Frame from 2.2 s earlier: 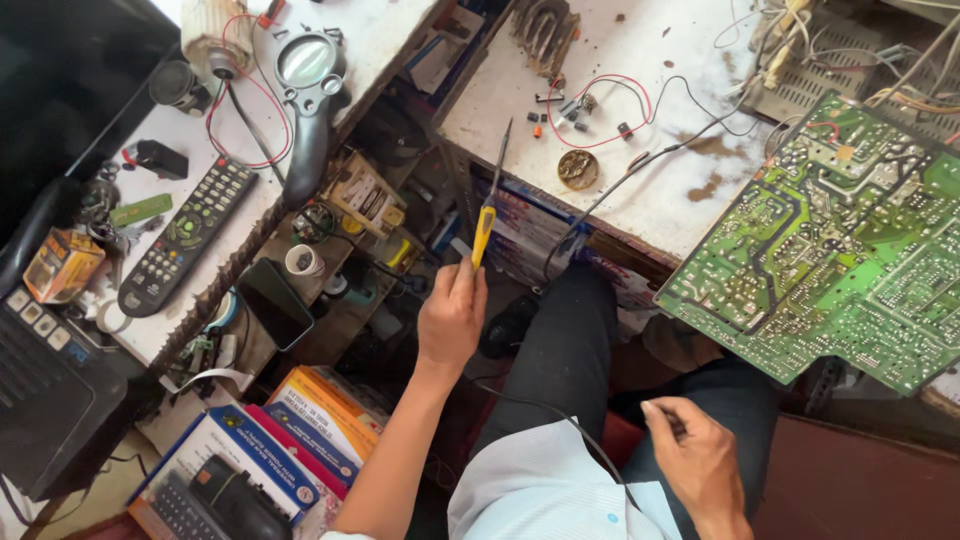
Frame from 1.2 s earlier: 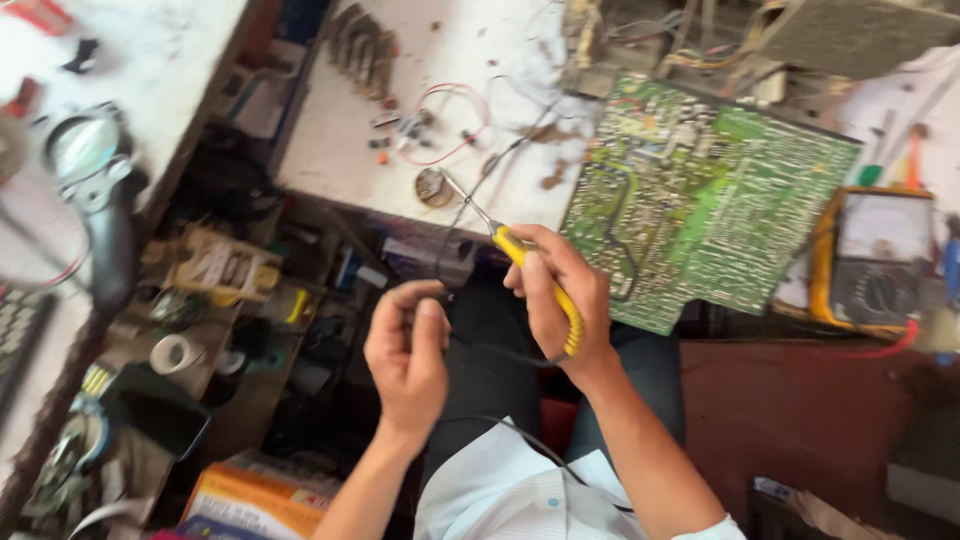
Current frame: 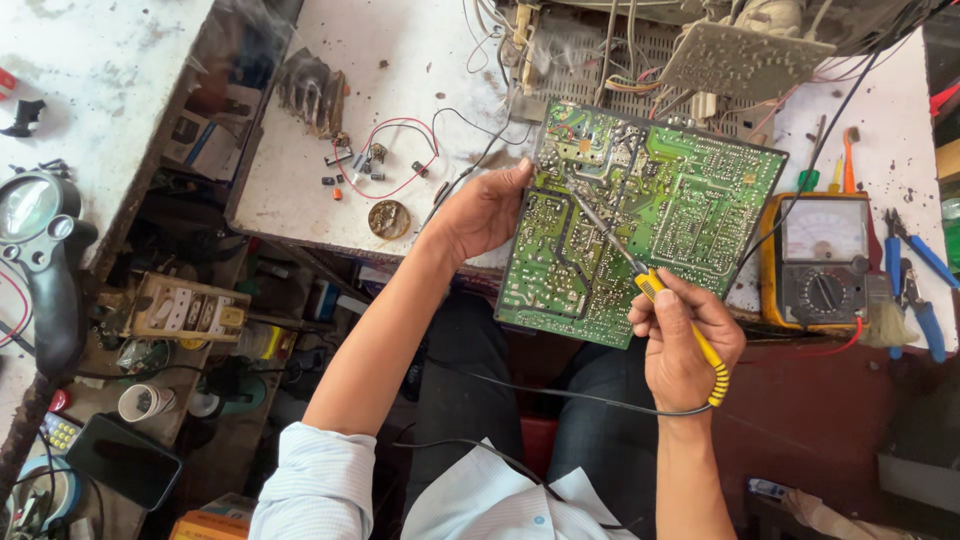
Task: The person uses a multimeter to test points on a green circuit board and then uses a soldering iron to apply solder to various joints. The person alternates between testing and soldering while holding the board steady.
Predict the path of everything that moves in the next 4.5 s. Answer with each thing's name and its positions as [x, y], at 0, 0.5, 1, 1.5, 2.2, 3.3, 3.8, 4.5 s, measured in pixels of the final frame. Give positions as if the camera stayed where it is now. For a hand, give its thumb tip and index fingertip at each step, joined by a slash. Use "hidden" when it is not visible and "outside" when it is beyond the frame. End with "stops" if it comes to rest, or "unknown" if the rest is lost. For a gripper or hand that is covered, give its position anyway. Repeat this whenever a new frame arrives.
yellow soldering iron: [650, 283] [652, 288] [650, 287] [648, 289] [764, 357] [651, 408] [245, 201] [257, 184]
black power plug with cord: [405, 445] [405, 445] [405, 445] [405, 445] [405, 445] [405, 445] [405, 445] [532, 464]
left hand: [526, 163]/[560, 172] [531, 161]/[563, 171] [531, 161]/[563, 169] [529, 162]/[560, 165] [532, 159]/[561, 164] [582, 480]/[569, 438] [262, 231]/[244, 217] [536, 477]/[552, 460]
right hand: [670, 297]/[664, 275] [670, 300]/[665, 277] [671, 301]/[664, 279] [663, 301]/[661, 278] [796, 369]/[764, 354] [636, 432]/[661, 411] [628, 395]/[639, 384] [715, 349]/[732, 337]

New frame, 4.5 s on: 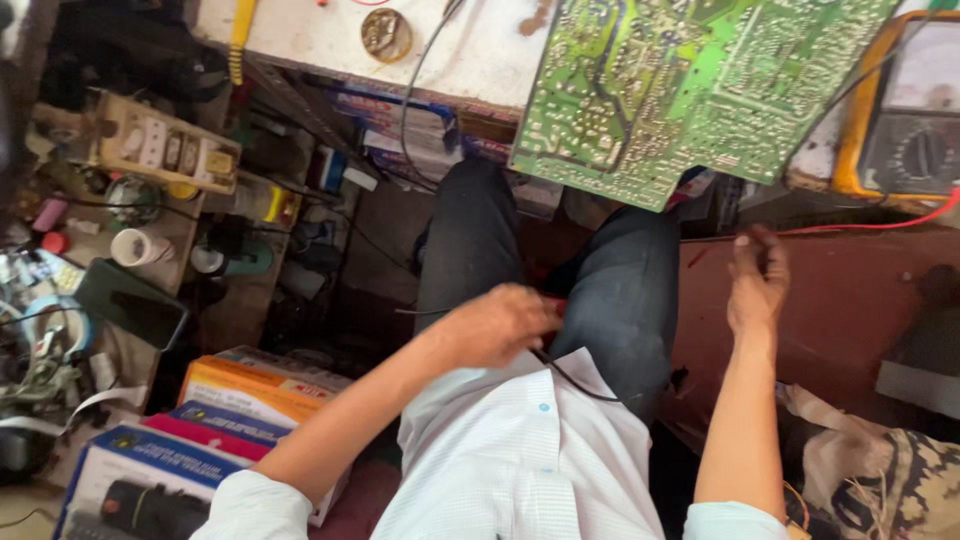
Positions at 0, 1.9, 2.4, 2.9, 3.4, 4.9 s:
red multimeter probe with lead: [746, 240] hidden hidden outside [656, 155] [629, 77]
black power plug with cord: [533, 337] [201, 164] [169, 159] [139, 182] [167, 155] [167, 155]
left hand: [537, 344]/[555, 328] [214, 164]/[228, 159] [172, 149]/[180, 144] [144, 153]/[173, 164] [429, 257]/[415, 280] [515, 251]/[494, 272]

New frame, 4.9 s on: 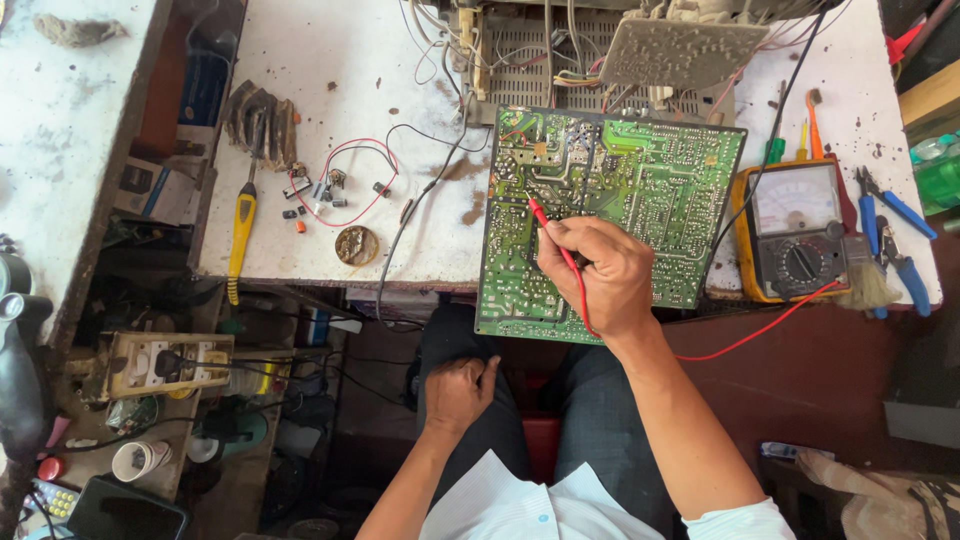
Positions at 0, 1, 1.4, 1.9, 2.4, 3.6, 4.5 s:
red multimeter probe with lead: [549, 228] [553, 227] [556, 227] [572, 259] [573, 253] [560, 367] [554, 359]
right hand: [542, 236]/[554, 232] [545, 247]/[558, 241] [548, 241]/[561, 241] [567, 273]/[578, 272] [567, 262]/[581, 264] [561, 372]/[570, 370] [555, 369]/[565, 371]

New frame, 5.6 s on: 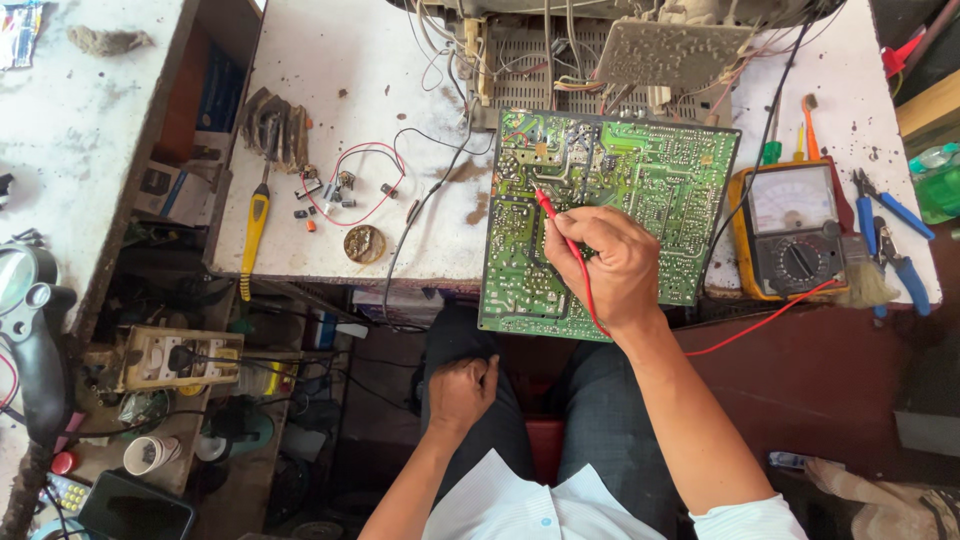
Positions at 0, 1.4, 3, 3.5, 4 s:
red multimeter probe with lead: [554, 214] [558, 223] hidden [907, 289] [819, 109]
black power plug with cord: [182, 357] hidden [193, 331] [521, 457] [759, 483]
left hand: [495, 357]/[481, 380] [499, 360]/[484, 385] [229, 289]/[246, 282] [483, 448]/[482, 461] [705, 487]/[686, 461]

